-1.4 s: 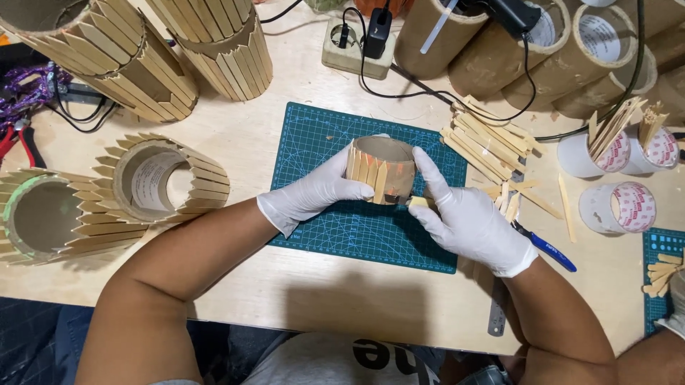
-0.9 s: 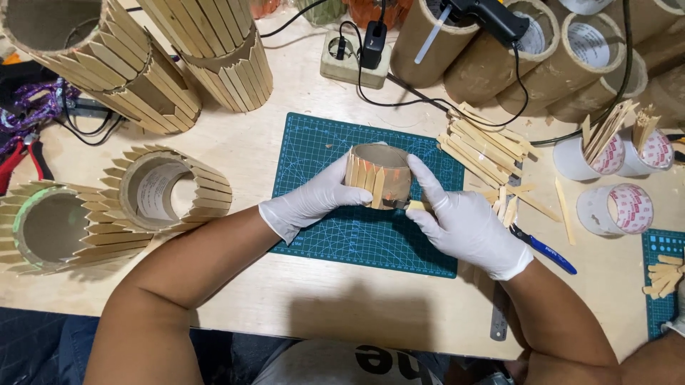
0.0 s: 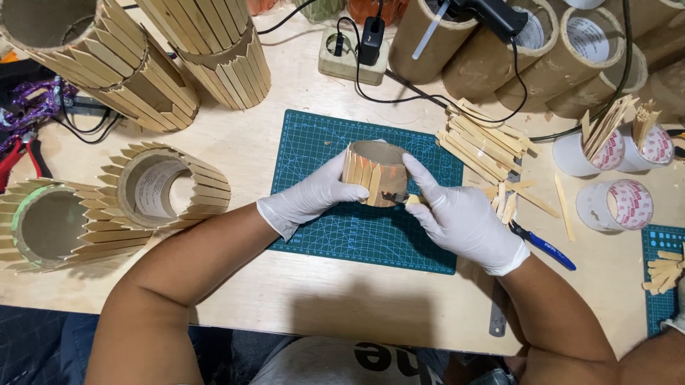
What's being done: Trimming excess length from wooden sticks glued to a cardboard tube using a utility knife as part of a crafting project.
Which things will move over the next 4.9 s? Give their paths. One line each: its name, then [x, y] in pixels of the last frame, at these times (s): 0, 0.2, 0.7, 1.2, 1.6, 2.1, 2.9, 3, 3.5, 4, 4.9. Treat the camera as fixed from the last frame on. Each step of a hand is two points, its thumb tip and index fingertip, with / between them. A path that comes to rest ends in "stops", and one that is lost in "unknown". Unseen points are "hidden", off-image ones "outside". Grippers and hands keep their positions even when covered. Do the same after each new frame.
right hand: [413, 208]/[407, 155] [414, 214]/[410, 155] [414, 213]/[414, 154] [414, 210]/[412, 154] [425, 201]/[413, 154] [410, 212]/[413, 152] [409, 208]/[407, 154] [410, 207]/[407, 154] [408, 215]/[409, 155] [407, 212]/[408, 155] [406, 210]/[407, 155]

